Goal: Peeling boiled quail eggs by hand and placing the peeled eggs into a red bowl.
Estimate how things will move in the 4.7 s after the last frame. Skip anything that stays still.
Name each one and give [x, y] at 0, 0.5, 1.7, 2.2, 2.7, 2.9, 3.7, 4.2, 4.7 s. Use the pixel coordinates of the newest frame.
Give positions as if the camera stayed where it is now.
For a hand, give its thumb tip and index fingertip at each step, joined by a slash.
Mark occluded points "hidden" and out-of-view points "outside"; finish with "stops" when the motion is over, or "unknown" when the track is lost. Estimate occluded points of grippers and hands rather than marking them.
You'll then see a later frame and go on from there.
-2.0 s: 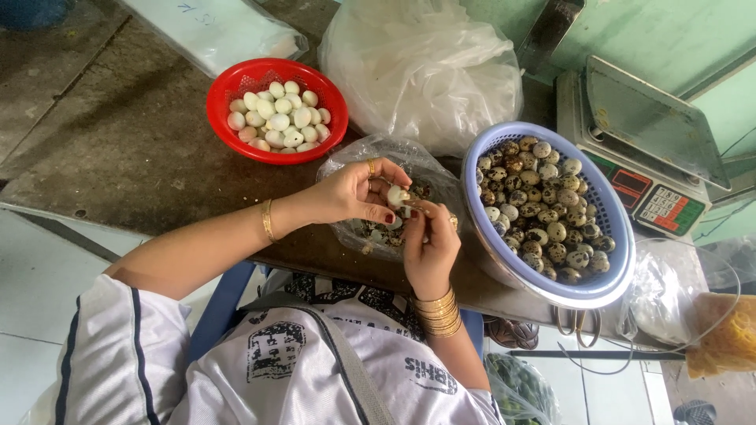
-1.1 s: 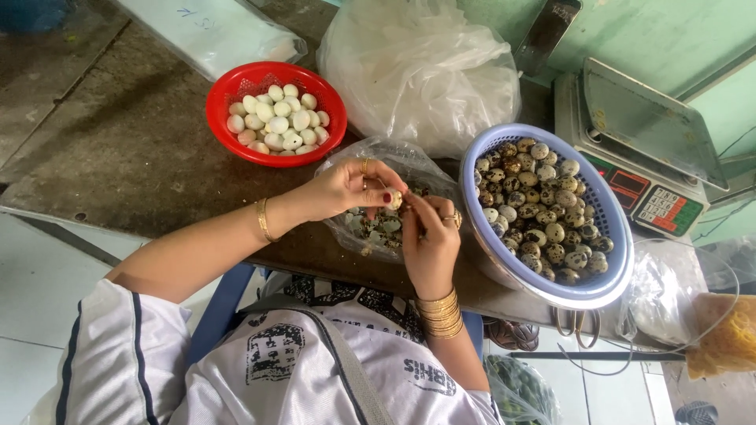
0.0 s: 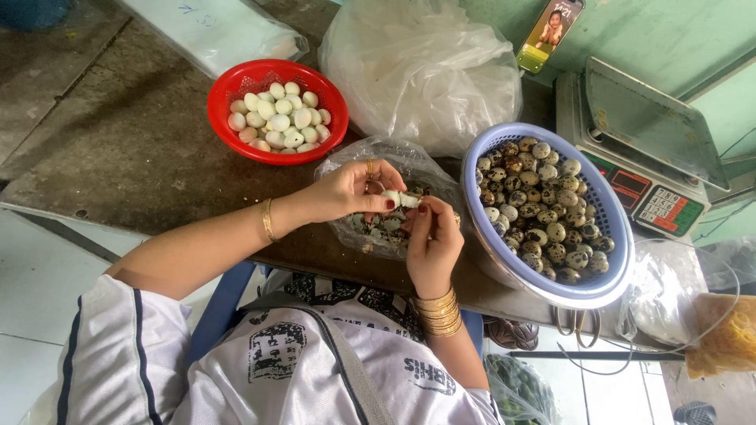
quail egg: hidden hidden hidden hidden [245, 216] [346, 212] [391, 223] [397, 218] [390, 212]
left hand: [393, 205]/[401, 190] [392, 200]/[401, 184] [524, 215]/[527, 209] [532, 230]/[539, 233] [256, 221]/[255, 211] [340, 218]/[351, 203] [391, 236]/[400, 215] [396, 230]/[404, 211] [394, 225]/[393, 204]
right hand: [428, 210]/[418, 203] [414, 208]/[409, 195] [398, 225]/[406, 231] [394, 233]/[402, 239] [392, 222]/[393, 220] [400, 225]/[398, 218] [428, 216]/[421, 219] [418, 218]/[411, 210] [404, 216]/[400, 205]

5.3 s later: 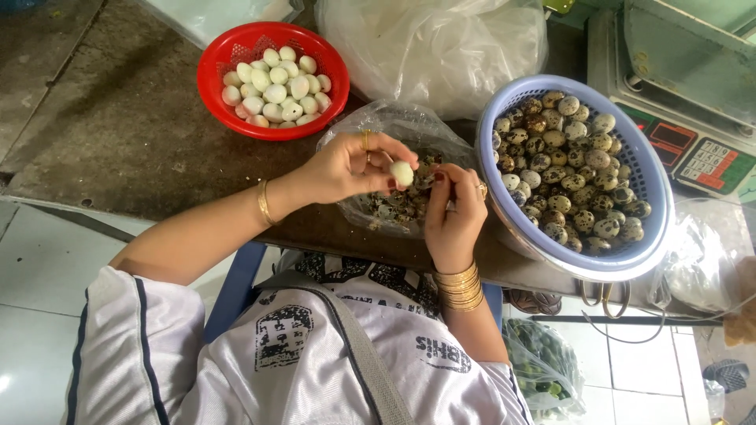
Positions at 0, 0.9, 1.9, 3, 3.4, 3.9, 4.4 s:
quail egg: hidden hidden hidden hidden [246, 173] [403, 181] [403, 184]
left hand: [399, 188]/[412, 165] [402, 195]/[409, 174] [373, 95]/[372, 59] [341, 132]/[357, 122] [272, 186]/[271, 173] [407, 199]/[416, 170] [401, 200]/[415, 176]
right hand: [445, 175]/[433, 169] [423, 185]/[415, 177] [415, 185]/[415, 186] [403, 187]/[407, 179] [401, 189]/[402, 181] [424, 183]/[419, 177] [437, 180]/[434, 180]

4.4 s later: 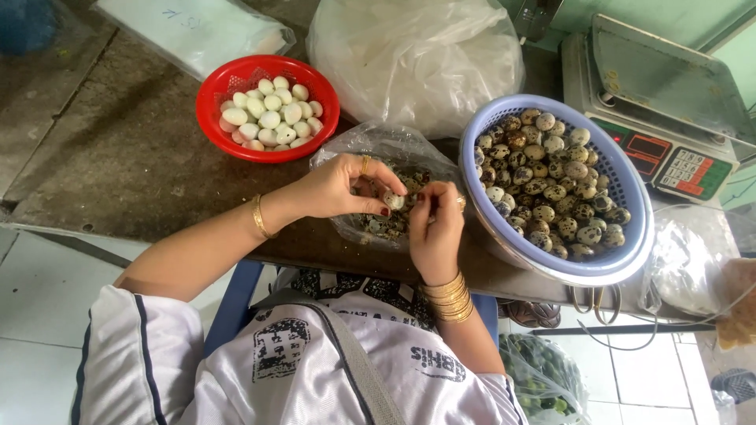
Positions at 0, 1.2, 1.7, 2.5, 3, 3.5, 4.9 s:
quail egg: [393, 199] [390, 200] [387, 194] [384, 175] [390, 196] [386, 193] [383, 184]
left hand: [392, 214]/[405, 191] [396, 212]/[401, 189] [394, 207]/[386, 186] [382, 191]/[397, 168] [393, 214]/[395, 186] [391, 206]/[405, 170] [384, 193]/[396, 167]
right hand: [426, 195]/[423, 195] [412, 196]/[407, 194] [407, 194]/[402, 190] [416, 189]/[409, 185] [410, 197]/[401, 186] [419, 198]/[407, 198] [430, 195]/[417, 189]

